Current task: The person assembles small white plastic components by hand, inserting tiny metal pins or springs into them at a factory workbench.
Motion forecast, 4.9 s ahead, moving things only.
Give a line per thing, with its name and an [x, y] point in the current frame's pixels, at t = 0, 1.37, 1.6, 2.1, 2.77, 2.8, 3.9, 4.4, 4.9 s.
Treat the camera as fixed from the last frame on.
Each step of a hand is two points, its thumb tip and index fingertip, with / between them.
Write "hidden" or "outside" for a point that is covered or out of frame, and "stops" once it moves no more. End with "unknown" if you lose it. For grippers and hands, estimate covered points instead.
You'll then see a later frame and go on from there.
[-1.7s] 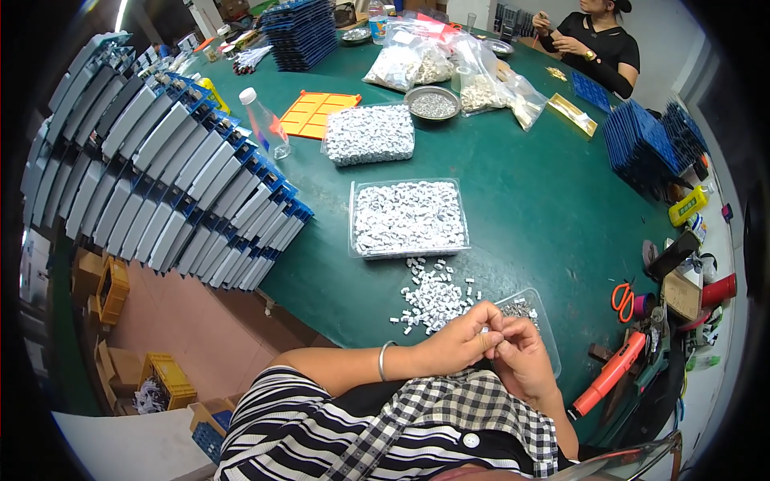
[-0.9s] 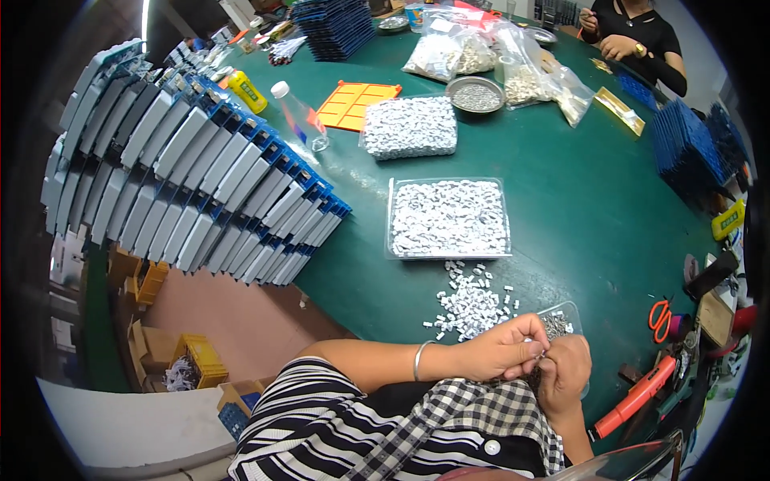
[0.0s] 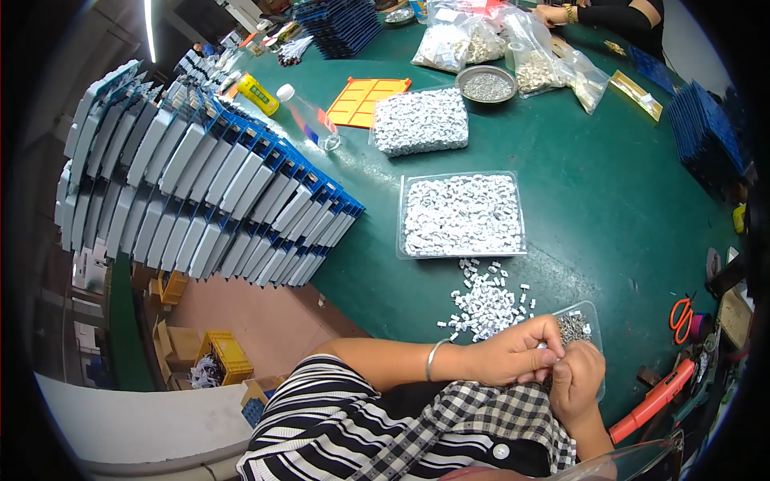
small white plastic component: hidden hidden hidden [538, 329] [551, 353] [551, 354] [546, 372] hidden hidden
left hand: [550, 355]/[554, 353] [540, 328]/[546, 330] [535, 332]/[541, 334] [534, 328]/[543, 331] [548, 351]/[550, 351] [548, 350]/[550, 350] [541, 376]/[543, 370] [511, 300]/[520, 286] [510, 302]/[524, 303]
right hand: [552, 366]/[563, 367] [568, 372]/[576, 360] [566, 373]/[571, 360] [566, 372]/[567, 364] [551, 366]/[556, 360] [552, 365]/[557, 360] [540, 377]/[552, 358] outside outside

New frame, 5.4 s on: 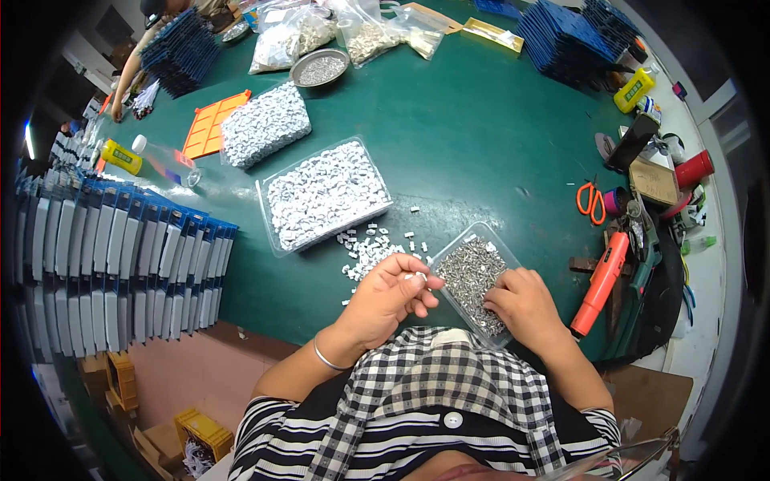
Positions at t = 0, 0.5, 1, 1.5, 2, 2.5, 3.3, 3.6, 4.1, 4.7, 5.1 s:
small white plastic component: [421, 278] [435, 291] [443, 300] [441, 321] hidden hidden hidden hidden hidden hidden hidden
small white plastic component: hidden hidden hidden hidden hidden [422, 291] [423, 291] [431, 299] [440, 296] [441, 309] [435, 305]
left hand: [419, 278]/[423, 269] [428, 290]/[439, 281] [433, 300]/[443, 294] [433, 321]/[442, 316] [379, 261]/[388, 250] [420, 275]/[441, 282] [424, 285]/[444, 275] [427, 295]/[436, 289] [429, 293]/[439, 289] [432, 307]/[438, 303] [425, 301]/[430, 296]
right hand: [492, 306]/[495, 298] [485, 302]/[476, 289] [455, 305]/[456, 300] [445, 323]/[445, 306] [470, 298]/[469, 287] [485, 288]/[482, 280] [485, 290]/[487, 283] [470, 307]/[470, 300] [449, 306]/[453, 299] [448, 313]/[453, 304] [448, 308]/[455, 296]

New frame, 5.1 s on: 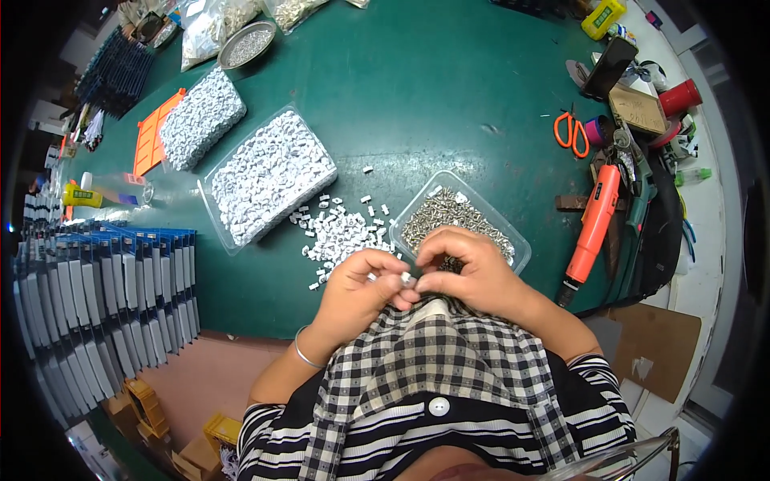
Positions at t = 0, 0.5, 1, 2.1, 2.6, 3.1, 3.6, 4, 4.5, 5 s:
left hand: [394, 275]/[400, 268] [360, 252]/[369, 241] [387, 252]/[413, 250] [384, 269]/[385, 260] [384, 265]/[385, 253] [364, 255]/[376, 243] [375, 257]/[398, 248] [385, 262]/[396, 255] [394, 266]/[396, 255] [394, 266]/[402, 255]
right hand: [420, 281]/[427, 265] [447, 245]/[447, 239] [444, 261]/[443, 255] [412, 279]/[411, 272] [419, 274]/[417, 259] [448, 256]/[446, 249] [445, 257]/[441, 250] [453, 249]/[453, 240] [450, 258]/[458, 247] [458, 253]/[454, 245]

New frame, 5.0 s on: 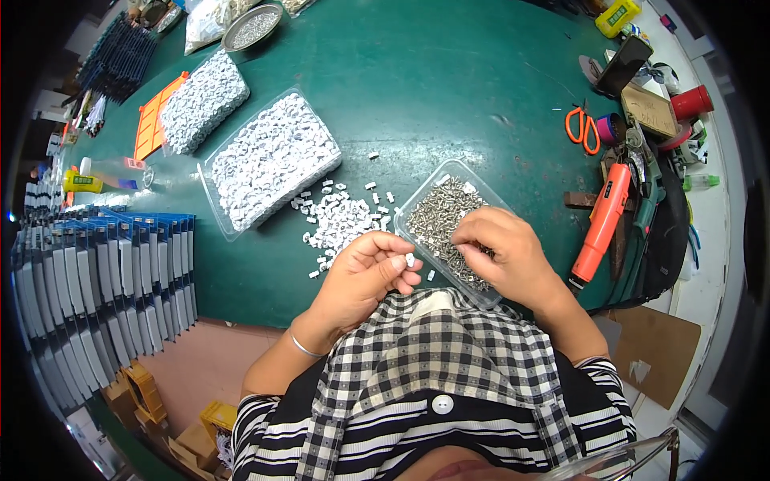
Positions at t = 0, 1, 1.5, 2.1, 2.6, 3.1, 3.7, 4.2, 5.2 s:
small white plastic component: [410, 260] [421, 274] hidden hidden hidden hidden hidden hidden hidden
small white plastic component: [431, 275] [431, 275] [431, 275] [410, 269] [391, 263] [417, 269] [420, 272] [422, 298] hidden
left hand: [397, 257]/[406, 246] [409, 275]/[413, 268] [394, 278]/[387, 267] [431, 285]/[432, 273] [382, 261]/[373, 249] [410, 274]/[410, 257] [410, 272]/[414, 262] [411, 300]/[419, 293] [337, 239]/[355, 231]
right hand: [463, 246]/[460, 237] [427, 275]/[429, 262] [473, 247]/[471, 229] [449, 268]/[442, 247] [447, 247]/[452, 236] [440, 273]/[435, 273] [431, 274]/[431, 272] [431, 303]/[432, 293] [451, 239]/[448, 231]

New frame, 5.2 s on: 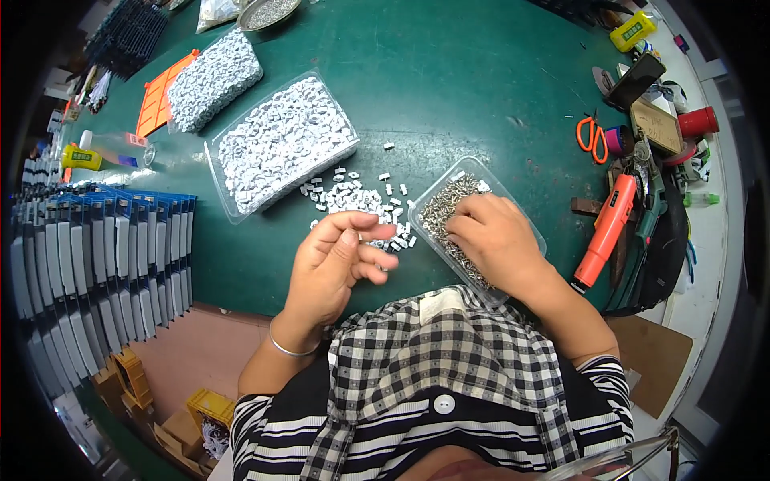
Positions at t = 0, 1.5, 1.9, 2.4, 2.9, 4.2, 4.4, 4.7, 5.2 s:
small white plastic component: hidden [413, 258] [425, 273] hidden hidden hidden hidden hidden hidden
handful of white plastic components: hidden hidden hidden hidden hidden [243, 143] [226, 132] [250, 121] [232, 132]
left hand: [351, 228]/[369, 221] [406, 261]/[417, 249] [412, 273]/[416, 264] [373, 254]/[374, 246] [418, 276]/[429, 258] [234, 105]/[247, 104] [204, 110]/[225, 103] [222, 107]/[239, 102] [206, 119]/[217, 107]
right hand: [463, 236]/[460, 228] [436, 268]/[434, 262] [432, 278]/[434, 267] [445, 288]/[452, 259] [460, 262]/[446, 237] [484, 233]/[488, 228] [477, 237]/[482, 231] [485, 236]/[483, 229] [493, 237]/[491, 231]

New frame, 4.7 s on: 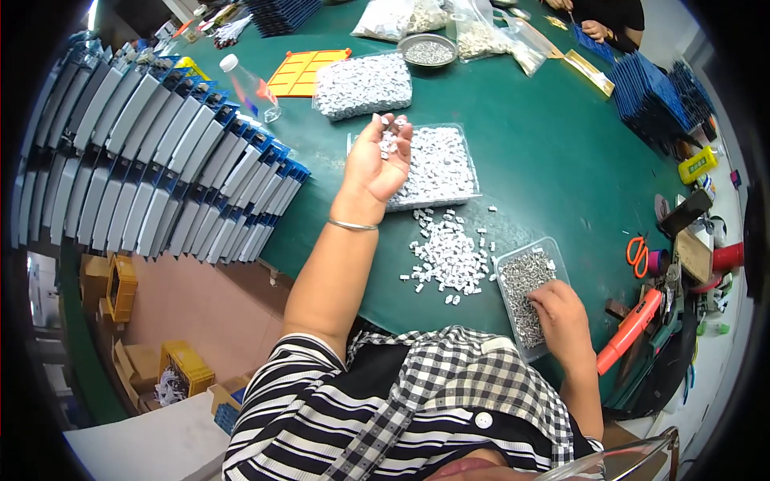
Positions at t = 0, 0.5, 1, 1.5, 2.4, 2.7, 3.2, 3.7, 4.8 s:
handful of white plastic components: [390, 137] [381, 138] [478, 300] [476, 303] [464, 310] [469, 302] [477, 297] [474, 295] [471, 301]
left hand: [373, 113]/[388, 117] [364, 115]/[378, 112] [482, 284]/[489, 293] [490, 303]/[484, 305] [478, 285]/[477, 292] [481, 282]/[492, 288] [484, 300]/[486, 294] [488, 301]/[486, 296] [485, 308]/[488, 307]
right hand: [537, 303]/[538, 298] [543, 306]/[545, 300] [512, 311]/[512, 303] [498, 310]/[499, 302] [529, 300]/[533, 297] [527, 307]/[532, 303] [512, 310]/[509, 303] [499, 312]/[498, 305] [496, 318]/[500, 313]

